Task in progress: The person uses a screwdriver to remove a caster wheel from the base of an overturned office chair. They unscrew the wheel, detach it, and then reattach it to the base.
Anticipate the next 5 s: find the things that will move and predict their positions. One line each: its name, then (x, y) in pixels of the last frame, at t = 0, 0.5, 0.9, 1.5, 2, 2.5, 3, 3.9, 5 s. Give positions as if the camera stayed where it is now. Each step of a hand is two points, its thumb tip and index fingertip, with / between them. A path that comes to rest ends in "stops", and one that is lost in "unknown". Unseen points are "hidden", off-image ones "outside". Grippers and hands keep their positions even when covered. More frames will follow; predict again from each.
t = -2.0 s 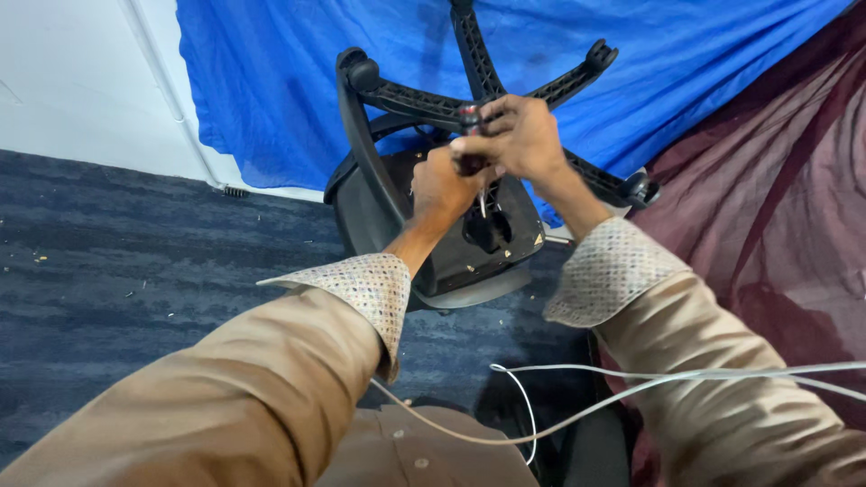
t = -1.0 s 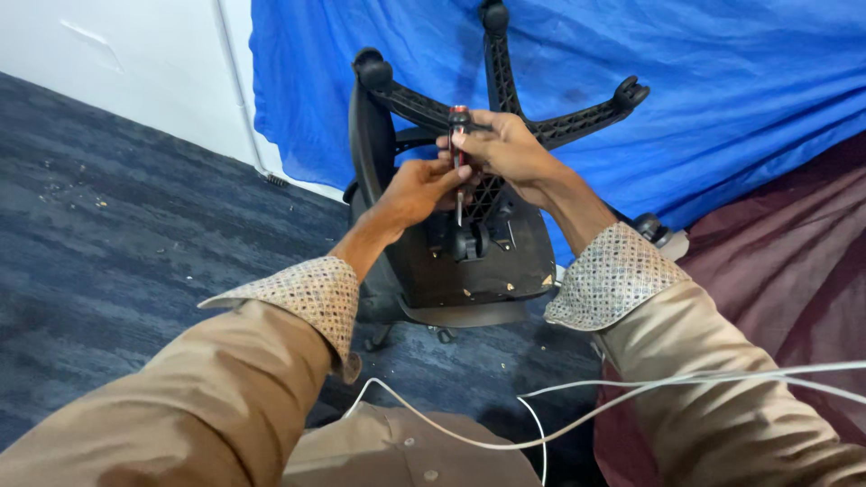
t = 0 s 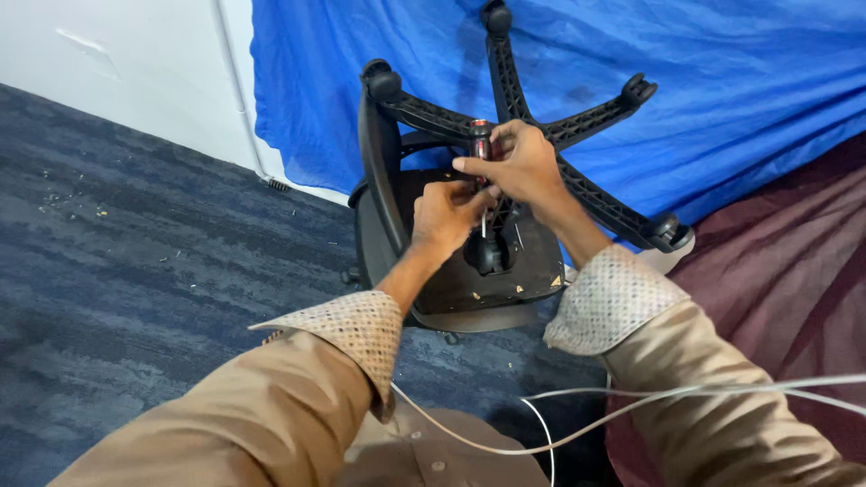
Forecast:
red and black screwdriver: (483, 169) (492, 173) (509, 177) (500, 176) (515, 177) stops
left hand: (500, 194)/(484, 194) (508, 203)/(482, 199) (503, 198)/(512, 199) (501, 190)/(512, 203) (509, 199)/(509, 199) (512, 197)/(506, 198) (518, 204)/(497, 203) (511, 199)/(515, 202) (515, 196)/(521, 199)
right hand: (464, 163)/(490, 146) (472, 164)/(499, 146) (500, 150)/(489, 133) (504, 156)/(490, 150) (505, 151)/(510, 151) (490, 161)/(518, 151) (489, 162)/(512, 148) (519, 150)/(505, 146) (514, 145)/(511, 141)

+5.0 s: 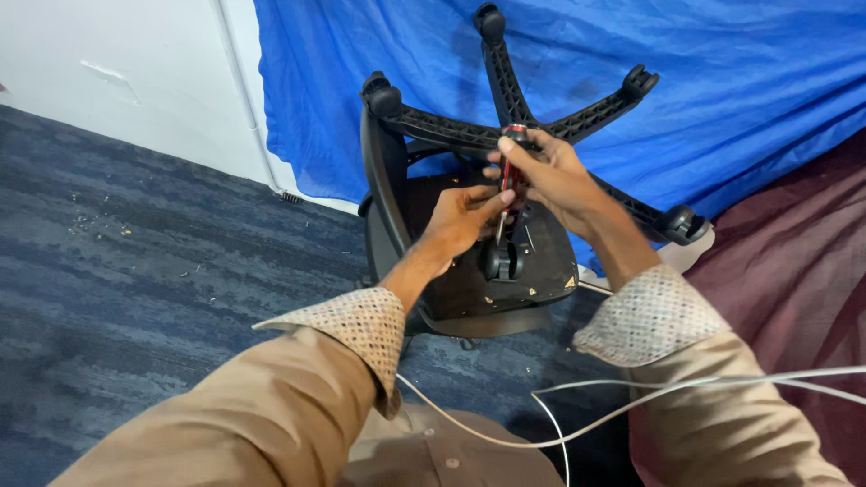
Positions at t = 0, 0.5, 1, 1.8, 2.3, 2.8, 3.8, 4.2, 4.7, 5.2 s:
left hand: (512, 194)/(519, 196) (513, 199)/(496, 195) (512, 195)/(492, 193) (515, 197)/(508, 195) (511, 198)/(506, 199) (523, 204)/(505, 204) (506, 198)/(501, 203) (498, 195)/(507, 200) (494, 193)/(498, 196) (503, 192)/(507, 198)
right hand: (506, 143)/(504, 139) (493, 153)/(499, 150) (491, 156)/(510, 144) (505, 153)/(495, 135) (497, 147)/(513, 143) (489, 160)/(510, 153) (498, 164)/(502, 157) (509, 156)/(496, 150) (506, 150)/(491, 144) (503, 143)/(495, 147)

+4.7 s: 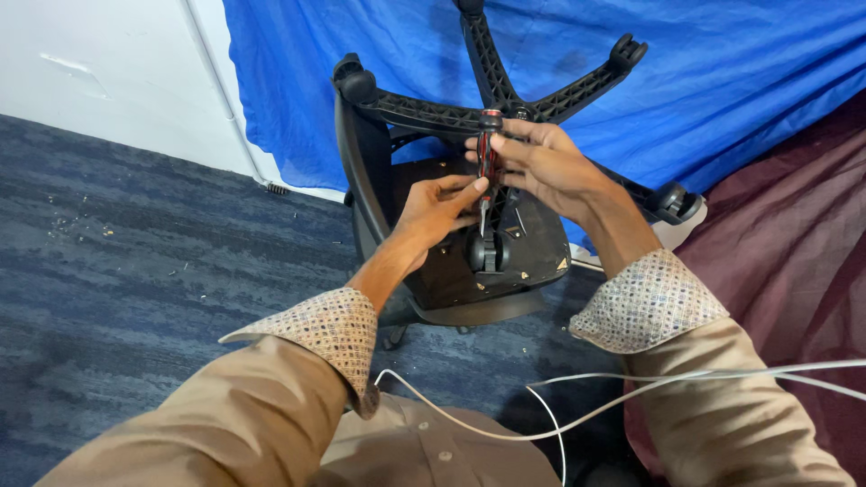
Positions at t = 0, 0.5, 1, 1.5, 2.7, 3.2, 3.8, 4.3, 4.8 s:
red and black screwdriver: (486, 165) (491, 165) (529, 137) (638, 164) (525, 280) (538, 266) (501, 295) (485, 207) (461, 171)
black office chair: (468, 176) (468, 176) (471, 176) (470, 173) (468, 175) (467, 173) (465, 193) (452, 207) (443, 213)
left hand: (484, 183)/(489, 186) (493, 182)/(498, 187) (517, 248)/(498, 228) (467, 243)/(477, 222) (489, 216)/(465, 218) (496, 230)/(494, 238) (464, 257)/(465, 270) (421, 243)/(420, 247) (428, 254)/(426, 255)
right hand: (493, 138)/(479, 133) (491, 131)/(484, 135) (525, 93)/(533, 90) (627, 97)/(633, 104) (496, 242)/(491, 253) (501, 217)/(505, 231) (466, 243)/(468, 263) (487, 168)/(484, 159) (474, 130)/(479, 107)

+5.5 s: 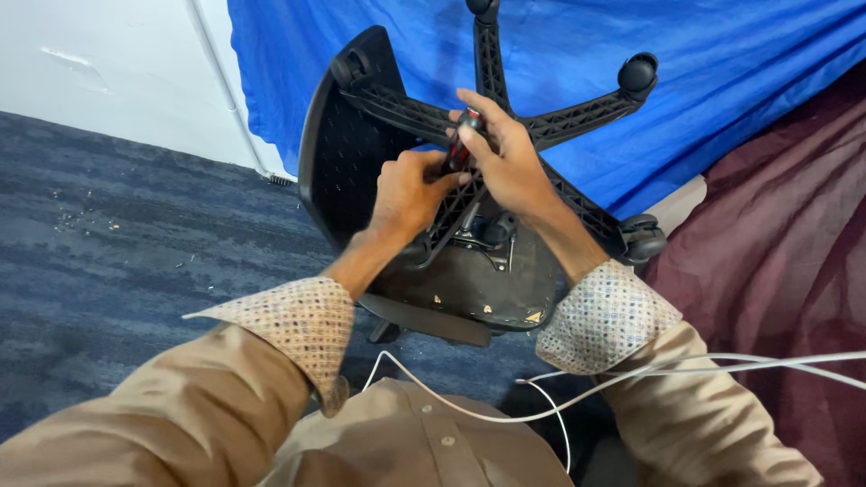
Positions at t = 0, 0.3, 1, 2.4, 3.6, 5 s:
left hand: (467, 174)/(453, 163) (471, 180)/(440, 165) (465, 179)/(450, 165) (457, 179)/(448, 169) (451, 182)/(444, 164) (466, 183)/(449, 168)
right hand: (460, 128)/(459, 90) (444, 140)/(468, 120) (442, 139)/(465, 120) (443, 142)/(443, 103) (454, 136)/(452, 100) (445, 142)/(472, 112)

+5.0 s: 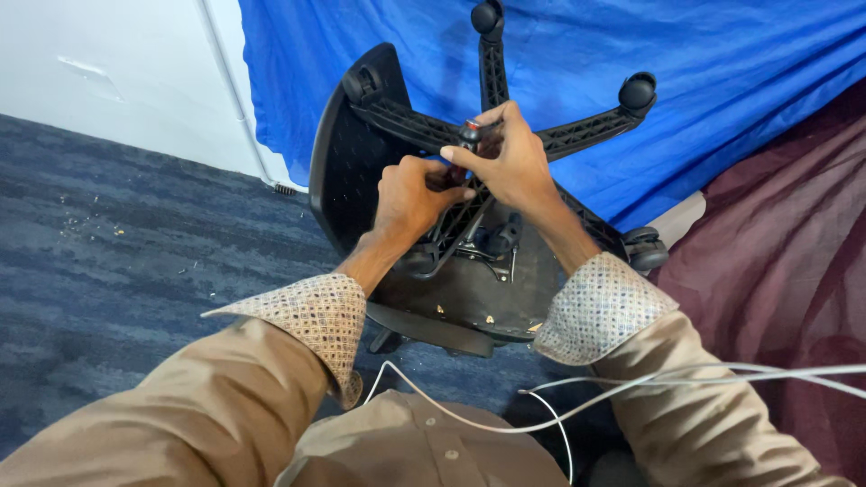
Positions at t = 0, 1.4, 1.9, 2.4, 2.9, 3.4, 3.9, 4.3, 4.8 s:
right hand: (451, 154)/(477, 125) (463, 154)/(458, 120) (462, 151)/(463, 124) (458, 150)/(463, 126) (452, 156)/(469, 128) (454, 153)/(475, 125) (451, 153)/(462, 134) (445, 156)/(468, 131) (450, 155)/(467, 128)

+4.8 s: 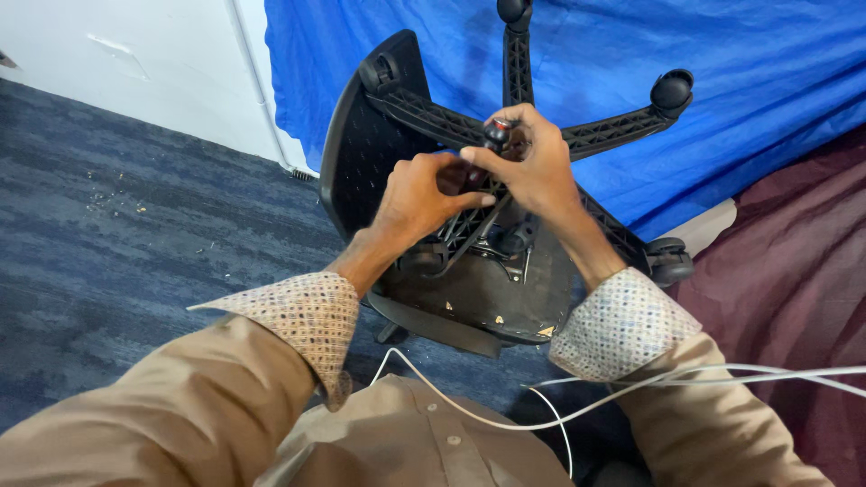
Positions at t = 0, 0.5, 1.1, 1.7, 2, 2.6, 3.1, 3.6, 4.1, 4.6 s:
right hand: (468, 152)/(487, 125) (465, 152)/(483, 127) (465, 148)/(487, 131) (458, 150)/(474, 130) (461, 151)/(474, 119) (460, 153)/(466, 114) (469, 149)/(470, 124) (469, 146)/(473, 128) (460, 155)/(485, 131) (468, 153)/(505, 132)

